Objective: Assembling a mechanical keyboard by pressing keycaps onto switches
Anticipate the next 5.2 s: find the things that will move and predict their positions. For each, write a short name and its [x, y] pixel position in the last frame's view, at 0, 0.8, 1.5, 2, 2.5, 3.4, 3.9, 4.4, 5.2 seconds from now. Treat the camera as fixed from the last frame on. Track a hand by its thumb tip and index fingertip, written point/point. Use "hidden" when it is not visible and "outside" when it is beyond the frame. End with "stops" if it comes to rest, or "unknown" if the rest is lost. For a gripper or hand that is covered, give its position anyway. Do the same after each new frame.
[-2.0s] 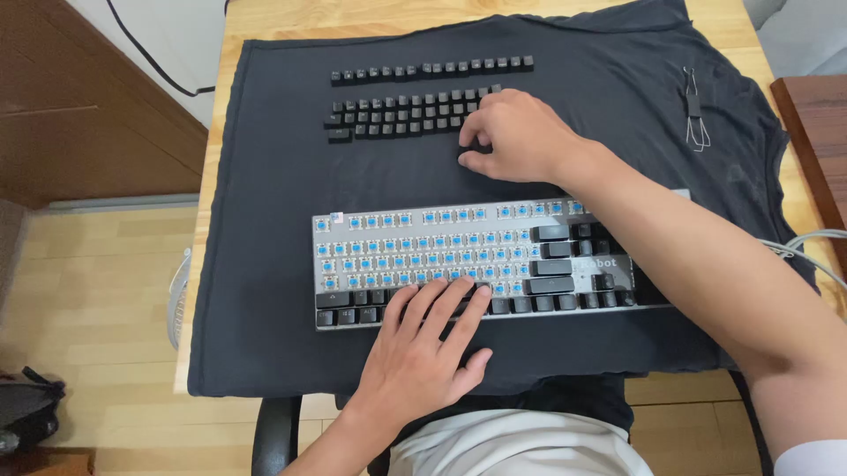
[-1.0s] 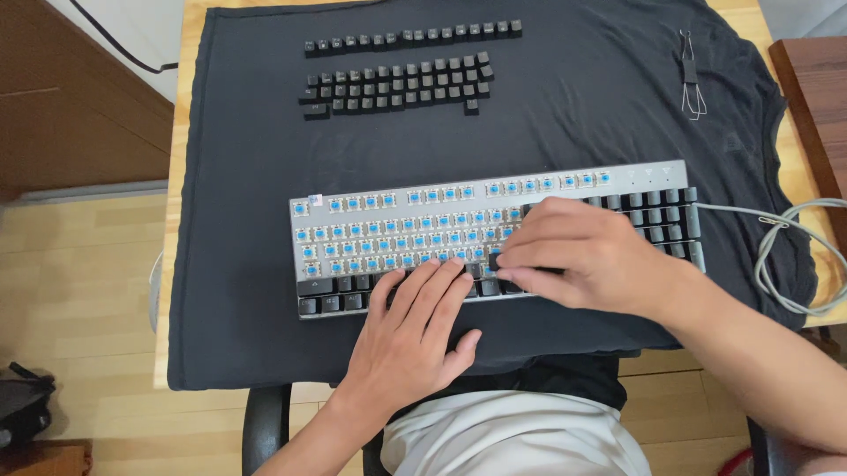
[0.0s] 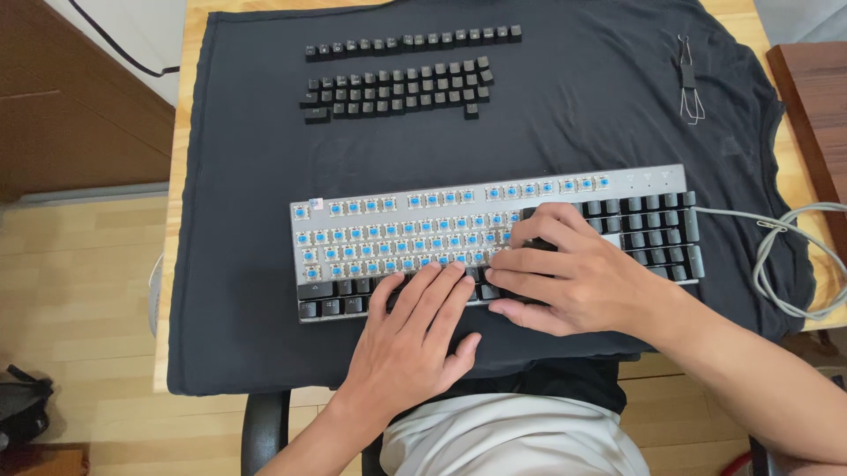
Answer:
black keycap: [471, 111] [471, 111] hidden hidden [485, 133] [517, 261] [511, 268] stops
left hand: [474, 326]/[468, 282] [485, 331]/[489, 311] [481, 333]/[485, 314] [481, 334]/[485, 315] [481, 334]/[486, 315] [522, 296]/[498, 262] [514, 296]/[493, 265] [513, 289]/[492, 269] [516, 286]/[499, 272]
right hand: [487, 306]/[492, 277] [485, 314]/[498, 277] [471, 98]/[480, 120] [489, 109]/[492, 116] [501, 138]/[492, 145] [520, 265]/[513, 268] [517, 273]/[512, 276] [511, 292]/[515, 278] [511, 290]/[515, 283]

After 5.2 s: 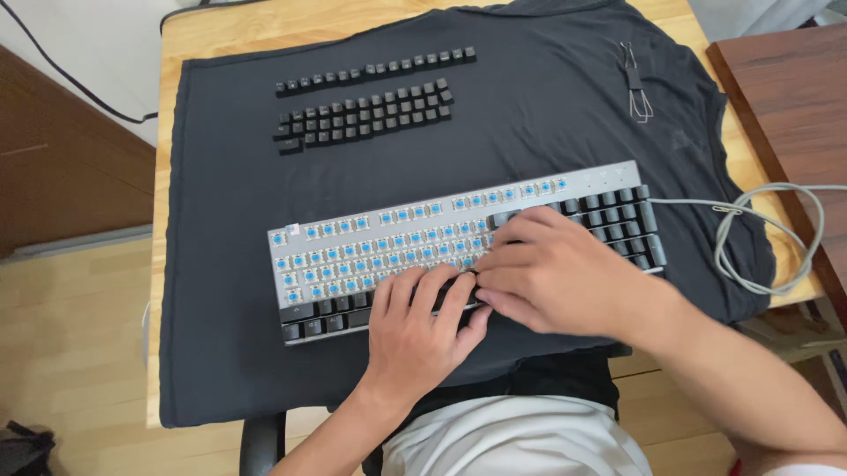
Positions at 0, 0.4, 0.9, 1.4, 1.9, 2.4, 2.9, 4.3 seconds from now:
black keycap: [445, 111] [445, 111] [445, 111] [443, 113] [461, 134] [497, 225] [494, 257] [481, 258]
left hand: [485, 291]/[468, 279] [478, 298]/[478, 280] [479, 298]/[476, 279] [480, 299]/[477, 280] [494, 317]/[492, 268] [493, 315]/[510, 270] [479, 304]/[493, 276] [463, 296]/[464, 275]
right hand: [480, 296]/[485, 288] [479, 170]/[482, 166] [459, 123]/[454, 113] [449, 126]/[451, 120] [469, 141]/[462, 140] [500, 238]/[500, 232] [503, 273]/[497, 265] [491, 262]/[484, 259]

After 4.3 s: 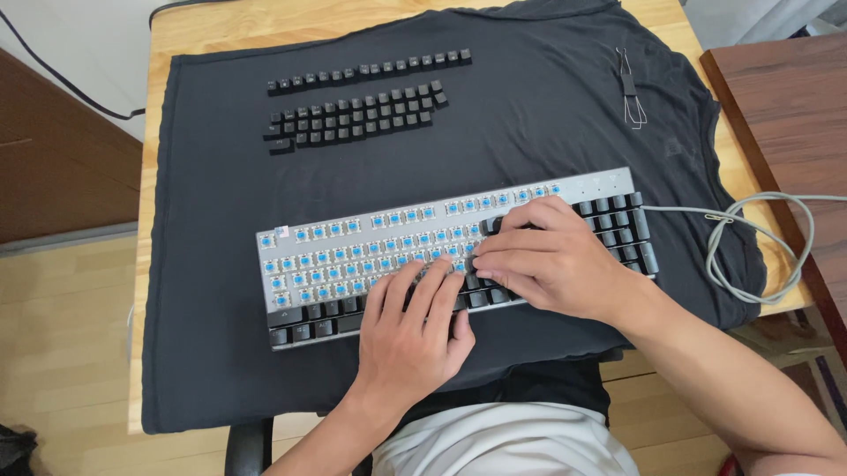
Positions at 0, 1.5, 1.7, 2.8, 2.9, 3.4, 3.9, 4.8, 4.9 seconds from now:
black keycap: [425, 118] [425, 118] [424, 118] [438, 160] [446, 178] [461, 257] [458, 263] [452, 266] [451, 267]
left hand: [454, 301]/[456, 280] [452, 304]/[458, 280] [453, 304]/[457, 280] [457, 307]/[461, 264] [455, 307]/[458, 267] [453, 304]/[449, 271] [460, 307]/[440, 266] [440, 310]/[402, 271] [440, 310]/[401, 274]
right hand: [483, 267]/[476, 264] [437, 132]/[432, 113] [428, 127]/[425, 114] [448, 162]/[445, 161] [454, 181]/[455, 183] [469, 265]/[470, 256] [468, 267]/[464, 261] [457, 284]/[457, 269] [456, 284]/[456, 269]

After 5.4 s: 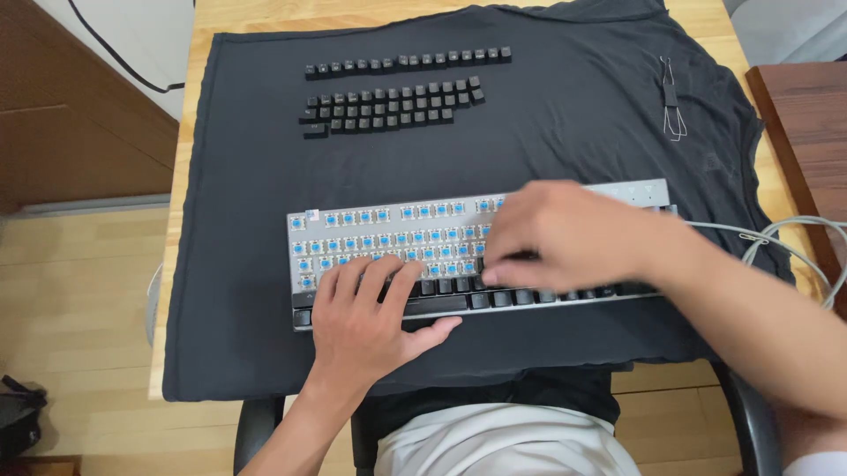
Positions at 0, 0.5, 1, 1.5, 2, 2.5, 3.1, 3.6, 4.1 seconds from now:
black keycap: [447, 114] [447, 114] [446, 119] [453, 136] [482, 243] [468, 264] stops
right hand: [485, 282]/[494, 278] [454, 124]/[450, 116] [444, 132]/[453, 129] [456, 139]/[457, 144] [490, 248]/[489, 244] [479, 265]/[470, 270] [475, 279]/[471, 274] [476, 281]/[469, 273] [467, 192]/[470, 200]

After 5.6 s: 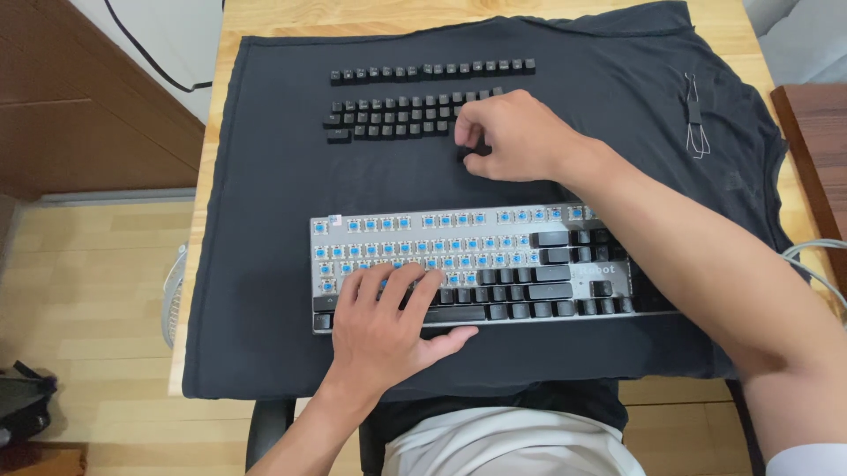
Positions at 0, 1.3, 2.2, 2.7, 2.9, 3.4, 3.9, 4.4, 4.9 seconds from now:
black keycap: [463, 153] [467, 277] stops
black keycap: [442, 126] [442, 126] [442, 126] [442, 126] [442, 126] [443, 133] [443, 160] [449, 272] [445, 275]
left hand: [478, 321]/[436, 277] [472, 320]/[459, 278] [469, 317]/[445, 276] [477, 317]/[441, 282] [476, 320]/[441, 282] [474, 318]/[439, 282] [474, 317]/[440, 282] [466, 318]/[444, 271] [465, 320]/[438, 274]
right hand: [472, 161]/[467, 147] [476, 291]/[472, 285] [474, 292]/[472, 286] [459, 163]/[456, 145] [451, 135]/[445, 117] [453, 139]/[451, 132] [457, 162]/[452, 161] [464, 276]/[456, 280] [455, 285]/[454, 285]

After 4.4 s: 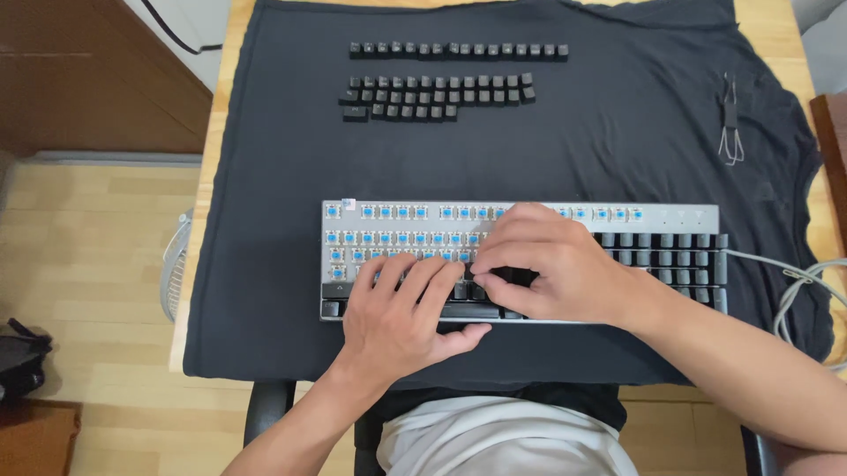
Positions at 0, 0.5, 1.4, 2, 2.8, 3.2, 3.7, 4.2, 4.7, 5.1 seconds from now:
black keycap: [451, 112] [451, 112] [451, 112] [451, 112] [449, 118] [451, 135] [450, 269] [446, 274] stops
left hand: [479, 315]/[461, 266] [478, 317]/[455, 268] [457, 318]/[433, 270] [468, 316]/[454, 276] [463, 314]/[448, 281] [464, 315]/[451, 280] [464, 312]/[438, 268] [463, 311]/[443, 272] [464, 310]/[440, 270] [460, 312]/[435, 270]
right hand: [482, 273]/[473, 276] [472, 282]/[471, 282] [470, 289]/[471, 284] [471, 178]/[470, 177] [459, 127]/[457, 123] [458, 143]/[453, 136] [460, 273]/[452, 274] [456, 279]/[453, 278] stops

